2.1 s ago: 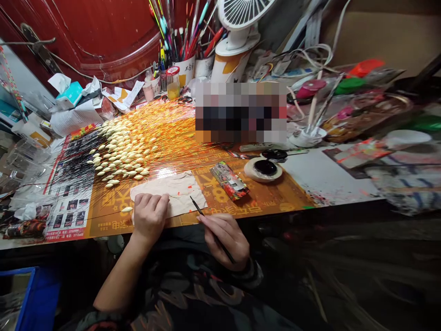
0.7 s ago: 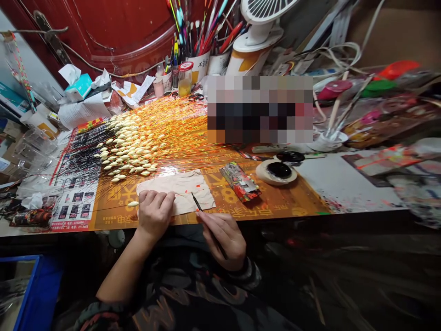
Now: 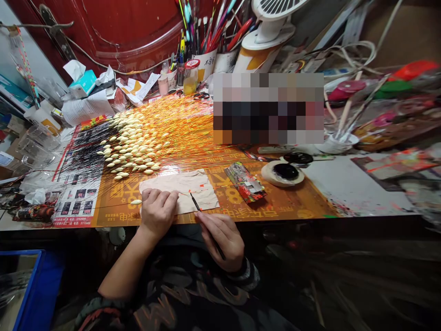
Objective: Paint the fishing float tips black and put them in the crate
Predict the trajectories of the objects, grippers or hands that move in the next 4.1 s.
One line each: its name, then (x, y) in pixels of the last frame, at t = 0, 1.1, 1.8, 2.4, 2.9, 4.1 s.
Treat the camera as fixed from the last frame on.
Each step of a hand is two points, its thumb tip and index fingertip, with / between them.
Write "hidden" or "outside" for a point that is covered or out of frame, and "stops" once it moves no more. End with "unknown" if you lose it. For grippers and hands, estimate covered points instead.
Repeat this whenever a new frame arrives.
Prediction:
thin black paintbrush: (207, 225) (203, 231) (197, 229) (191, 230) (191, 230) (183, 233)
left hand: (175, 199)/(178, 192) (171, 200)/(173, 195) (164, 202)/(166, 196) (165, 202)/(166, 197) (164, 202)/(166, 197) (158, 203)/(160, 198)
right hand: (203, 227)/(201, 215) (198, 232)/(194, 221) (194, 230)/(189, 219) (189, 232)/(184, 221) (190, 232)/(184, 221) (182, 235)/(174, 224)

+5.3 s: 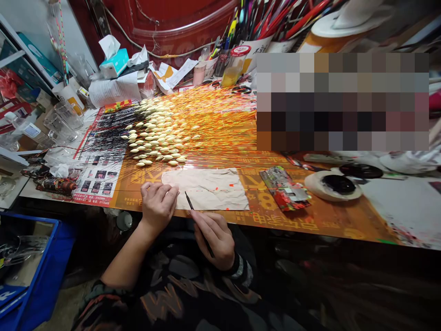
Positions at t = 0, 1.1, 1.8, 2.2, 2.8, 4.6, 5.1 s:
thin black paintbrush: (200, 224) (193, 223) (188, 222) (188, 225) (184, 222) hidden hidden
fishing float with cream body: (145, 191) (141, 192) (139, 192) (139, 193) (138, 193) outside outside
left hand: (176, 194)/(179, 188) (170, 194)/(172, 188) (169, 195)/(172, 188) (167, 195)/(170, 187) (166, 195)/(169, 186) outside outside
right hand: (197, 226)/(194, 214) (191, 224)/(187, 213) (187, 225)/(182, 214) (187, 226)/(182, 215) (183, 224)/(177, 213) unknown

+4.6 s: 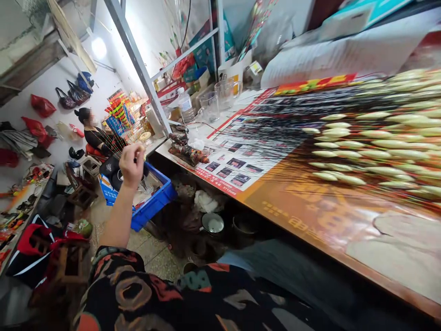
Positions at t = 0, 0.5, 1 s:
fishing float with cream body: (136, 150) (131, 157) hidden
left hand: (145, 152)/(143, 146) (133, 156)/(133, 157) (147, 169)/(146, 163)

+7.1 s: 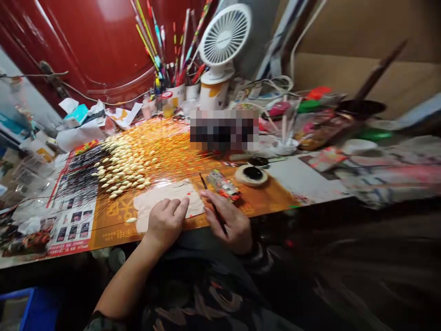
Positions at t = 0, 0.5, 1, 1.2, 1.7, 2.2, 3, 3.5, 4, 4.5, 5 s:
thin black paintbrush: (213, 204) (256, 213) (317, 184) (303, 174) (304, 184) (313, 181) (253, 220) (251, 221) (251, 222) (241, 221) (234, 221)
left hand: (185, 209)/(190, 199) (194, 197)/(195, 194) stops
right hand: (207, 209)/(206, 191) (244, 210)/(242, 194) (301, 176)/(287, 176) (285, 168)/(274, 171) (287, 179)/(278, 175) (298, 174)/(284, 171) (242, 216)/(244, 205) (238, 215)/(238, 204) (239, 217)/(238, 205) (232, 218)/(231, 207) (228, 221)/(227, 211)

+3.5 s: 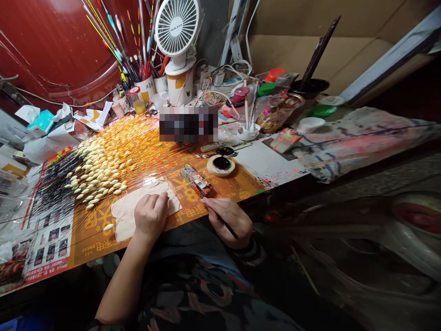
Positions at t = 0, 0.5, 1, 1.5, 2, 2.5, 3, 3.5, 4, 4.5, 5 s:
thin black paintbrush: (219, 216) (219, 218) (210, 218) (203, 219) (202, 219) (197, 223) (197, 224) (192, 225) (193, 231) (186, 228) (187, 230)
left hand: (165, 199)/(168, 194) (165, 199)/(168, 194) (166, 200)/(168, 195) (167, 200)/(168, 195) (167, 200)/(168, 197) (168, 200)/(168, 195) (168, 200)/(168, 197) (167, 200)/(168, 197) (157, 207)/(159, 203) (144, 214)/(147, 207) (144, 214)/(146, 208)
right hand: (209, 210)/(206, 201) (209, 213)/(205, 203) (204, 215)/(198, 206) (200, 218)/(195, 211) (198, 218)/(193, 210) (194, 223)/(188, 214) (194, 222)/(188, 213) (190, 224)/(182, 215) (189, 229)/(182, 222) (185, 228)/(177, 220) (184, 229)/(177, 222)

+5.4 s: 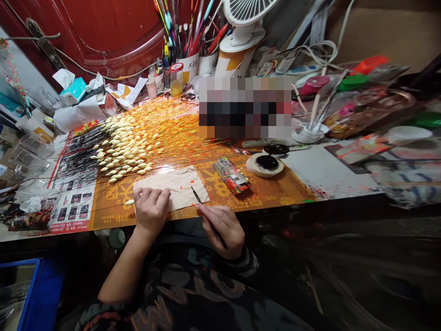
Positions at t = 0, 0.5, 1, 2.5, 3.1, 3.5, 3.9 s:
thin black paintbrush: (208, 217) (205, 220) (203, 220) (189, 226) (187, 225) (183, 225) (181, 227)
left hand: (168, 195)/(170, 190) (168, 195)/(170, 190) (168, 196)/(170, 191) (160, 198)/(161, 194) (159, 200)/(160, 194) (158, 200)/(159, 195) (152, 201)/(153, 196)
right hand: (204, 218)/(202, 207) (201, 221)/(198, 210) (199, 221)/(196, 210) (187, 226)/(182, 216) (186, 227)/(179, 216) (182, 226)/(175, 217) (180, 228)/(173, 218)

